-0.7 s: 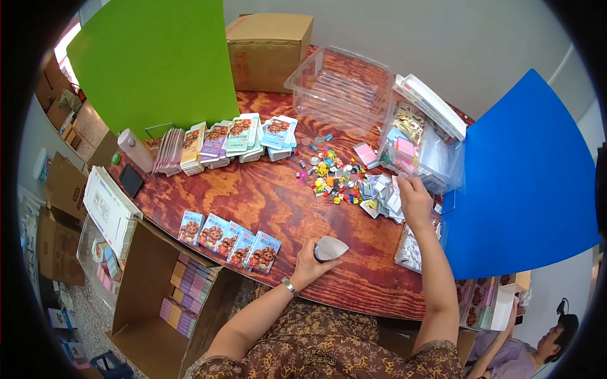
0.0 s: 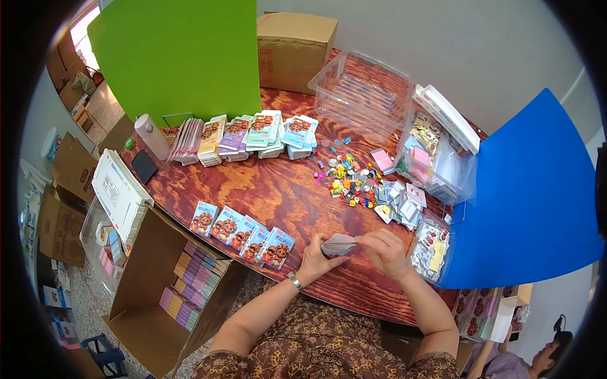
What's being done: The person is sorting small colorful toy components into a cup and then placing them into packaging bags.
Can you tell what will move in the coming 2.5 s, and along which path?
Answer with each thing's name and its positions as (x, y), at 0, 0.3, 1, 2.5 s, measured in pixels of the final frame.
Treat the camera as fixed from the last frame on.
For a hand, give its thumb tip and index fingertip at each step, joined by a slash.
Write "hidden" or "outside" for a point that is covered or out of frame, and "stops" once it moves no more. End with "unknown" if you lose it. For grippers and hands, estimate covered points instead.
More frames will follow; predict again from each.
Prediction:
small flat pinkish-white packet: (353, 241) (338, 242) hidden hidden
left hand: (345, 257)/(327, 237) (343, 257)/(328, 233) (337, 257)/(322, 232) (340, 252)/(320, 223)
right hand: (365, 247)/(358, 239) (352, 252)/(343, 241) (338, 195)/(329, 185) (340, 215)/(340, 208)

